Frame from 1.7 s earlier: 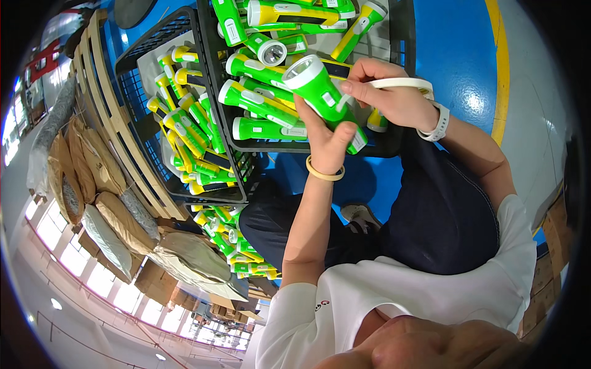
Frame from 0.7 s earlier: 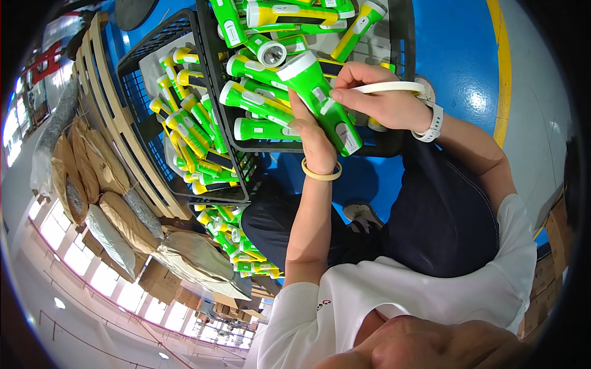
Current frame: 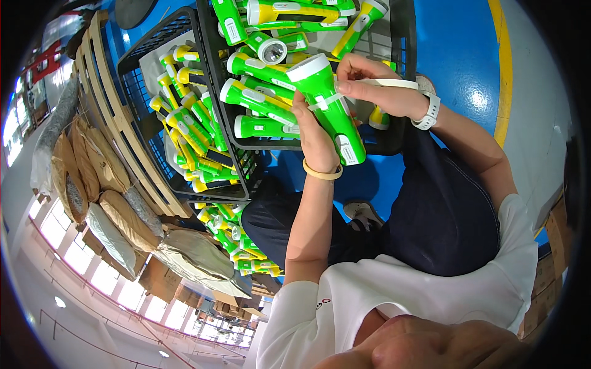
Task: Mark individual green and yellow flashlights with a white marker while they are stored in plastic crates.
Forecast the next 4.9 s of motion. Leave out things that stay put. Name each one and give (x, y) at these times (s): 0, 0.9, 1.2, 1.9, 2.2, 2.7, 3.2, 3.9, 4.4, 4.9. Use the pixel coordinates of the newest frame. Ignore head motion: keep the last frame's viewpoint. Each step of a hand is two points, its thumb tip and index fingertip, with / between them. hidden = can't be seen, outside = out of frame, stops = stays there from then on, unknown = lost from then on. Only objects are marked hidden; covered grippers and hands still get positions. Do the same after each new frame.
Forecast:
white tape roll: (390, 85) (401, 94) (399, 95) (399, 102) (398, 110) (414, 116) (385, 94) (394, 93) (396, 141) (386, 115)
green and yellow flashlight: (328, 108) (281, 116) (322, 126) (301, 122) (312, 117) (272, 103) (324, 122) (326, 120) (242, 133) (198, 133)
left hand: (296, 104)/(310, 84) (294, 112)/(290, 97) (340, 138)/(325, 113) (321, 119)/(313, 103) (327, 110)/(323, 107) (265, 93)/(274, 83) (299, 146)/(268, 93) (327, 114)/(275, 90) (224, 124)/(224, 115) (199, 138)/(208, 138)
right hand: (339, 91)/(347, 88) (347, 105)/(353, 101) (349, 102)/(356, 98) (346, 105)/(365, 102) (344, 112)/(360, 110) (357, 119)/(369, 121) (337, 116)/(343, 116) (347, 108)/(355, 103) (343, 140)/(346, 141) (339, 118)/(344, 116)

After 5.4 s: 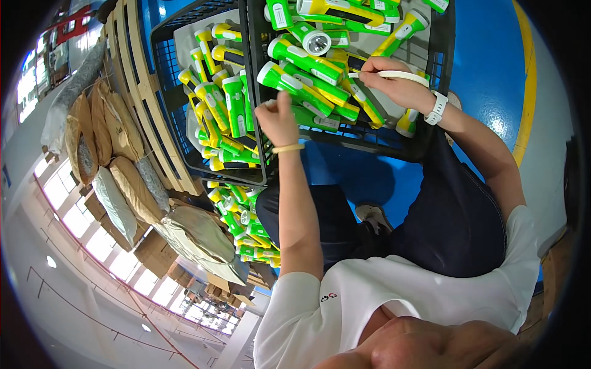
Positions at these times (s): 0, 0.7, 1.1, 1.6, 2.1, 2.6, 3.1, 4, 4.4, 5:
white tape roll: (404, 78) (413, 97) (415, 99) (405, 127) (366, 68) (406, 72) (412, 89) (373, 86) (411, 87) (408, 90)
green and yellow flashlight: (295, 89) (342, 111) (351, 106) (341, 120) hidden hidden hidden hidden hidden hidden
green and yellow flashlight: (306, 61) (306, 61) (306, 61) (306, 61) (307, 56) (350, 95) (348, 102) (214, 129) hidden hidden
green and yellow flashlight: hidden hidden hidden hidden (317, 72) (317, 72) (317, 72) (317, 77) (330, 99) (352, 113)
left hand: (287, 93)/(274, 101) (347, 107)/(338, 87) (348, 104)/(342, 83) (335, 105)/(334, 98) (280, 94)/(268, 90) (367, 100)/(348, 73) (348, 96)/(343, 80) (237, 119)/(231, 120) (341, 103)/(326, 82) (376, 121)/(346, 87)
right hand: (365, 79)/(369, 81) (375, 103)/(375, 108) (370, 109)/(378, 104) (364, 137)/(370, 136) (337, 85)/(343, 80) (372, 92)/(371, 91) (365, 92)/(379, 75) (349, 101)/(358, 98) (372, 107)/(371, 105) (370, 106)/(372, 108)

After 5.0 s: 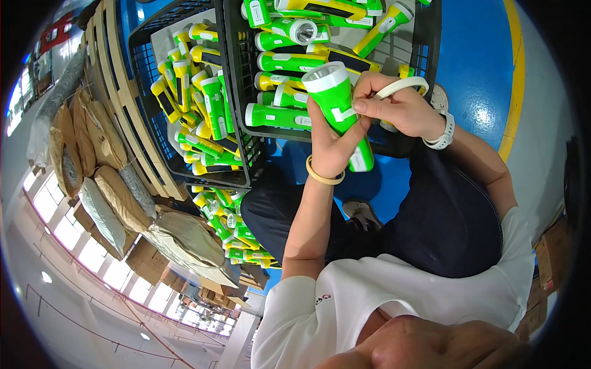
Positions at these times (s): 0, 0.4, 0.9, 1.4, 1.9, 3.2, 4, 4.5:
white tape roll: (401, 89) (403, 98) (397, 83) (388, 91) (387, 90) (400, 159) (384, 94) (408, 89)
green and yellow flashlight: (339, 115) (335, 107) (329, 120) (196, 127) (195, 117) stops
green and yellow flashlight: (280, 117) (280, 117) (280, 117) (280, 117) (283, 103) (308, 114) hidden hidden
green and yellow flashlight: (293, 98) (293, 98) (293, 98) (293, 98) (293, 98) (293, 98) (324, 100) (347, 102)
left hand: (366, 122)/(331, 86) (347, 113)/(313, 79) (329, 103)/(331, 97) (227, 125)/(207, 133) (290, 96)/(258, 91) (275, 106)/(278, 102) (339, 98)/(326, 86) (349, 110)/(324, 79)
right hand: (358, 107)/(361, 109) (353, 112)/(360, 108) (356, 103)/(360, 99) (349, 101)/(353, 104) (354, 90)/(350, 94) (359, 173)/(370, 172) (361, 96)/(360, 101) (365, 104)/(371, 102)

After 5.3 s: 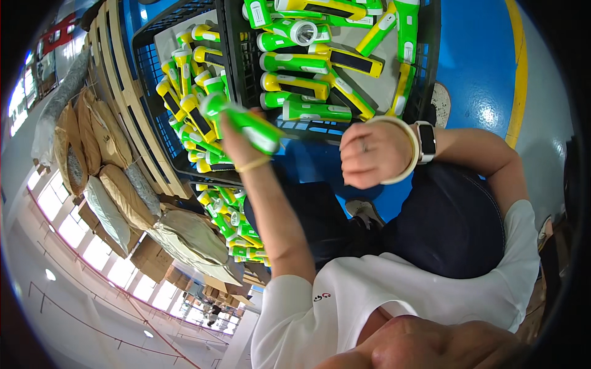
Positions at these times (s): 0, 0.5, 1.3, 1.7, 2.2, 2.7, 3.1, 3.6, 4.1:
white tape roll: (392, 149) (381, 86) (377, 88) (381, 97) (385, 96) (379, 91) (357, 127) (351, 172) (371, 185)
green and yellow flashlight: (295, 63) (283, 65) (315, 105) (323, 112) (334, 115) (325, 127) (315, 153) (188, 129) hidden
left hand: (227, 114)/(239, 108) (288, 51)/(292, 55) (338, 106)/(319, 84) (346, 103)/(328, 83) (344, 106)/(334, 90) (296, 111)/(332, 103) (315, 143)/(308, 128) (167, 142)/(158, 147) (190, 157)/(184, 159)
right hand: (350, 173)/(351, 173) (351, 73)/(350, 76) (338, 98)/(332, 98) (339, 101)/(331, 100) (343, 109)/(331, 101) (338, 107)/(344, 104) (324, 140)/(331, 136) (315, 166)/(313, 165) (332, 176)/(332, 175)

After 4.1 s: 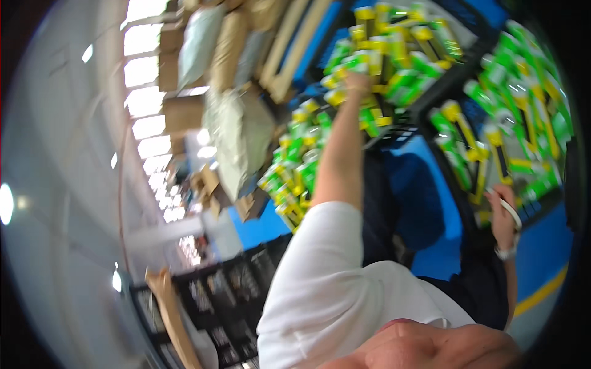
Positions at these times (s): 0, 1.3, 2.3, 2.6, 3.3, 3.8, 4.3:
white tape roll: (509, 211) (549, 195) (547, 193) (537, 210) (563, 218) hidden hidden
green and yellow flashlight: hidden (519, 146) (517, 171) (494, 147) hidden hidden hidden
green and yellow flashlight: (461, 126) (461, 126) (461, 126) (463, 126) (469, 124) (567, 160) hidden
left hand: (366, 83)/(354, 78) (511, 153)/(511, 136) (523, 170)/(521, 158) (496, 137)/(495, 133) (492, 134)/(471, 104) unknown
right hand: (495, 191)/(494, 191) (551, 179)/(548, 180) (531, 178)/(537, 181) (524, 184)/(532, 190) (558, 194)/(558, 198) unknown

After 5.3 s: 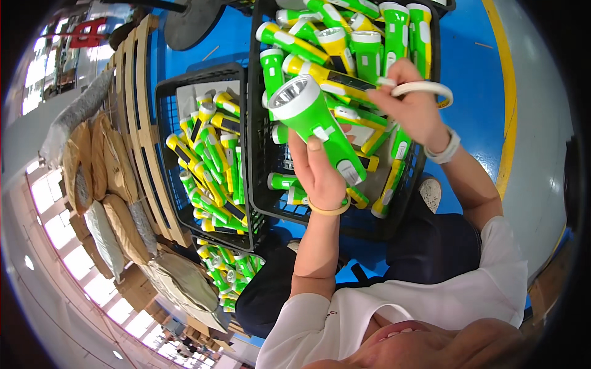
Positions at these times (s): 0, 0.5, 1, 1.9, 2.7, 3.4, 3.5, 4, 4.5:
white tape roll: (422, 92) (335, 182) (361, 147) (360, 164) (350, 157) (380, 246) (382, 252) (351, 181) (351, 169)
green and yellow flashlight: (319, 129) (270, 210) (194, 200) hidden hidden hidden hidden hidden hidden
green and yellow flashlight: hidden hidden hidden (321, 168) (305, 178) (212, 161) (212, 161) hidden hidden
green and yellow flashlight: (273, 74) (273, 74) (273, 74) (273, 74) (273, 74) (273, 74) (276, 80) (316, 144) (316, 160)
left hand: (316, 133)/(309, 109) (290, 192)/(278, 171) (196, 182)/(178, 184) (302, 170)/(311, 145) (305, 167)/(308, 156) (256, 115)/(238, 113) (275, 100)/(254, 99) (319, 176)/(281, 143) (294, 177)/(300, 158)
right hand: (370, 99)/(388, 94) (291, 189)/(306, 175) (326, 140)/(330, 127) (327, 171)/(333, 169) (319, 165)/(325, 163) (392, 324)/(390, 318) (393, 335)/(392, 326) (329, 201)/(330, 200) (312, 174)/(322, 166)

